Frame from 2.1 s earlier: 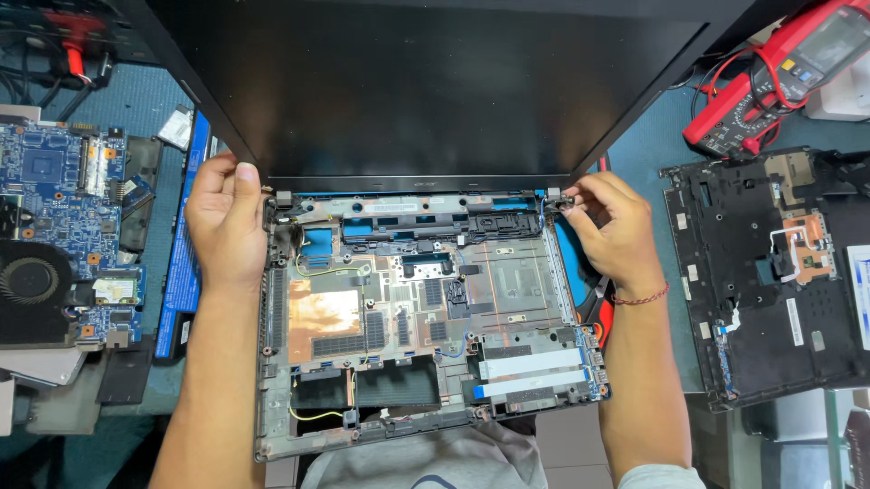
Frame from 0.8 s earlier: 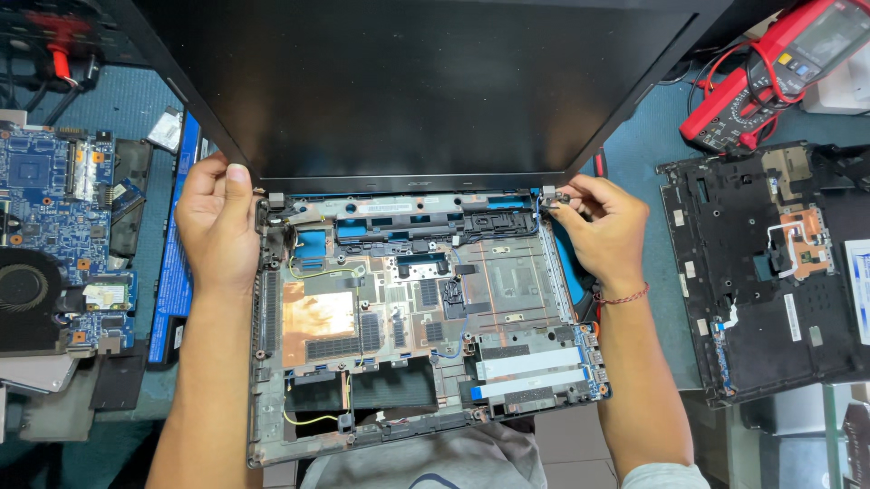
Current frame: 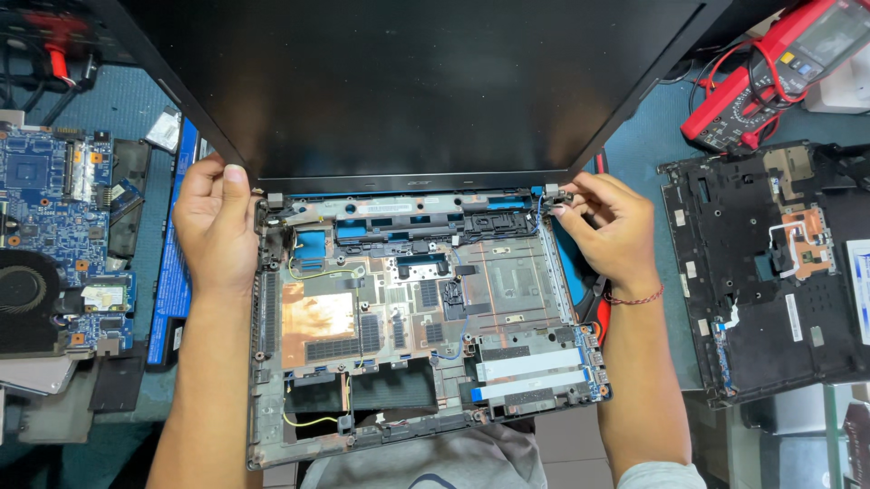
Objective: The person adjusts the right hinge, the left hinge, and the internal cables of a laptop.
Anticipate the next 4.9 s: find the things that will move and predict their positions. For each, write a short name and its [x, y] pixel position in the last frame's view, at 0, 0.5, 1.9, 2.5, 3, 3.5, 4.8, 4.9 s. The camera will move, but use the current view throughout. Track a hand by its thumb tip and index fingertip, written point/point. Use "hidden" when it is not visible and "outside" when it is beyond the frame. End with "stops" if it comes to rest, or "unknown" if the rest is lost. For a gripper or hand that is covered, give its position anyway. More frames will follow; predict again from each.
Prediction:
left hand: [233, 169]/[236, 157] [235, 169]/[237, 157] [234, 173]/[231, 158] [237, 181]/[233, 163] [226, 180]/[246, 173] [232, 186]/[252, 181] [224, 201]/[247, 222] [226, 200]/[250, 222]
right hand: [559, 207]/[569, 177] [556, 205]/[567, 179] [566, 183]/[564, 183] [558, 189]/[560, 184] [556, 191]/[558, 182] [548, 198]/[554, 197] [550, 203]/[559, 216] [551, 205]/[560, 216]

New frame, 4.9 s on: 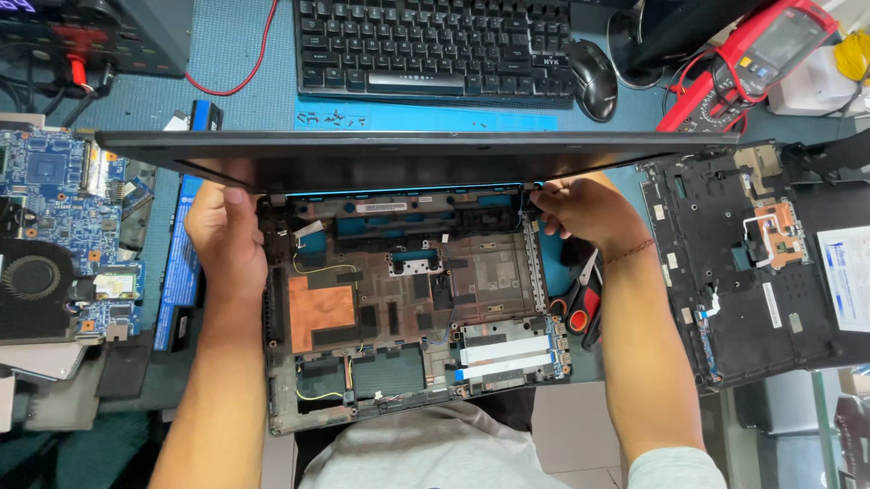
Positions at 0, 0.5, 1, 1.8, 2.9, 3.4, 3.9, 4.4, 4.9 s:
right hand: [536, 199]/[546, 211] [535, 196]/[546, 207] [533, 229]/[541, 217] [538, 220]/[537, 219] [549, 210]/[551, 205] [551, 212]/[544, 212] [551, 209]/[550, 202] [553, 212]/[546, 206] [546, 218]/[544, 202]

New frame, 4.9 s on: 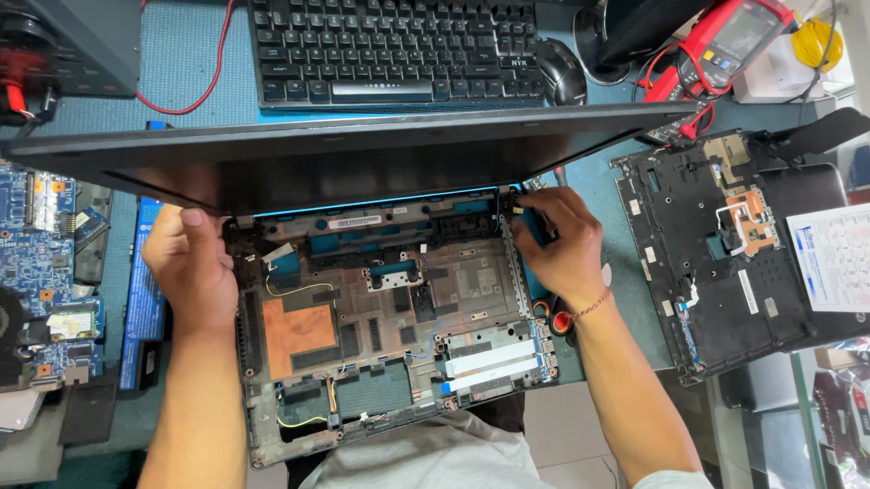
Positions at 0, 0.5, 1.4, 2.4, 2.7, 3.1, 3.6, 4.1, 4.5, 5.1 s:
partly disassembled laptop: [389, 240] [388, 241] [361, 251] [366, 252] [365, 252] [363, 253] [367, 249] [366, 249] [371, 249] [363, 250]
left hand: [191, 218]/[208, 246] [193, 208]/[219, 226] [181, 208]/[220, 203] [189, 193]/[217, 184] [187, 194]/[216, 186] [185, 195]/[212, 182] [191, 195]/[215, 183] [191, 193]/[218, 180] [192, 195]/[219, 184] [188, 194]/[225, 198]
right hand: [522, 221]/[519, 206] [530, 185]/[535, 172] [510, 226]/[510, 230] [307, 283]/[306, 279] [306, 286]/[309, 279] [329, 270]/[328, 269] [346, 287]/[335, 280] [339, 293]/[333, 288] [343, 289]/[341, 284] [341, 431]/[349, 391]

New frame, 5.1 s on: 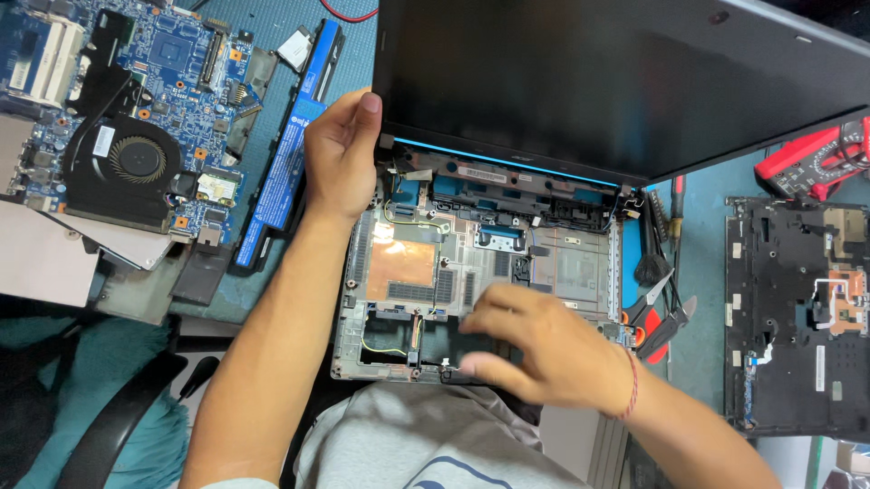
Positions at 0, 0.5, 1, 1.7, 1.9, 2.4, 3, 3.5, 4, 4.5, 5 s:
left hand: [372, 99]/[388, 115] [371, 101]/[379, 128] [371, 101]/[393, 103] [371, 96]/[379, 121] [373, 95]/[370, 133] [375, 98]/[366, 138] [375, 98]/[362, 140] [374, 98]/[361, 143] [358, 102]/[372, 121] stops
right hand: [466, 365]/[463, 333] [400, 375]/[404, 354] [411, 385]/[422, 328] [482, 404]/[504, 317] [522, 407]/[540, 320] [505, 393]/[519, 328] [509, 396]/[518, 330] [534, 372]/[548, 304] [540, 283]/[542, 278] [540, 278]/[541, 282] [547, 281]/[541, 283]

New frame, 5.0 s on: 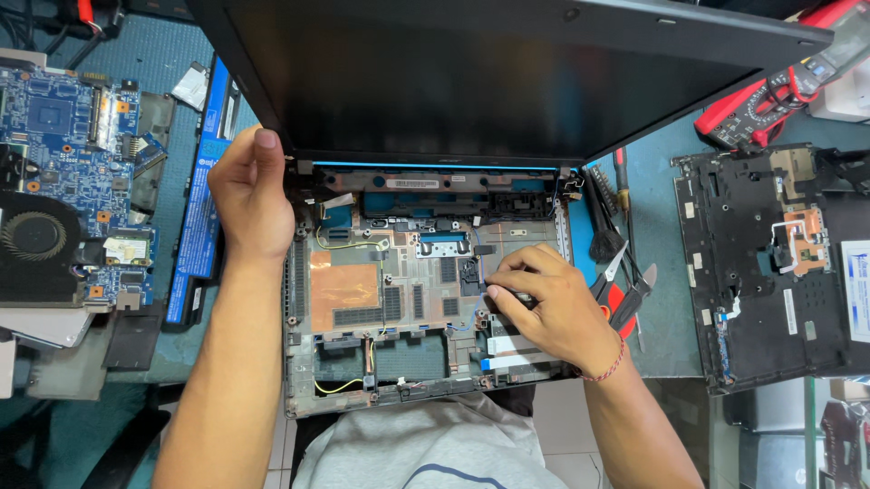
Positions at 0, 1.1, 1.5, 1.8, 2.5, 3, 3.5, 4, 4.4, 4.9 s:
left hand: [262, 137]/[289, 152] [266, 128]/[269, 174] [271, 132]/[291, 125] [281, 128]/[285, 90] [231, 129]/[299, 145] [294, 195]/[317, 162] [320, 177]/[321, 153] [309, 153]/[303, 140] [311, 154]/[303, 142] [312, 180]/[312, 141]
right hand: [491, 283]/[487, 286] [619, 168]/[633, 141] [598, 138]/[592, 136] [596, 137]/[590, 135] [595, 134]/[589, 135] [595, 140]/[589, 141] stops

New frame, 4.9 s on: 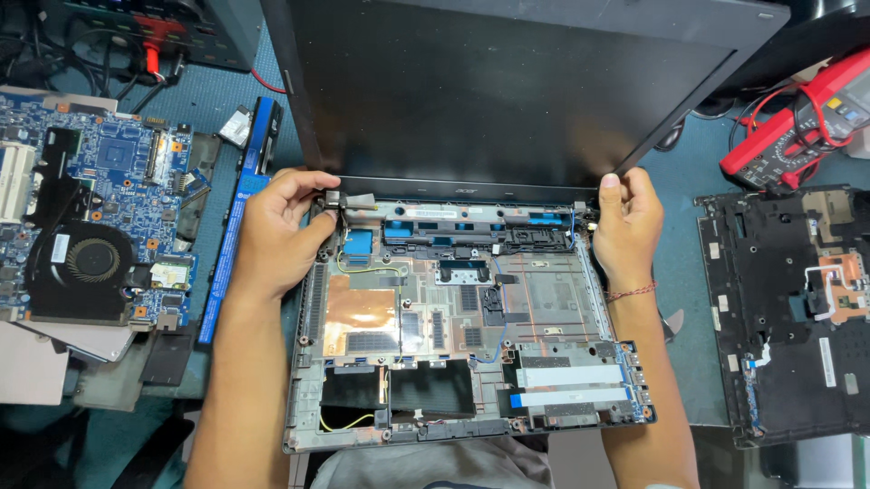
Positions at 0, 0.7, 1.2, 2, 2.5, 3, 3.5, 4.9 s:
left hand: [337, 215]/[339, 180] [325, 214]/[318, 198] [303, 177]/[296, 176] [293, 185]/[309, 190] [309, 184]/[304, 220] stops
right hand: [614, 181]/[607, 179] [621, 185]/[614, 191] [623, 188]/[615, 198] [521, 265]/[516, 251] [557, 249]/[554, 246] [554, 261]/[554, 262] [556, 297]/[552, 290] [566, 254]/[555, 253]

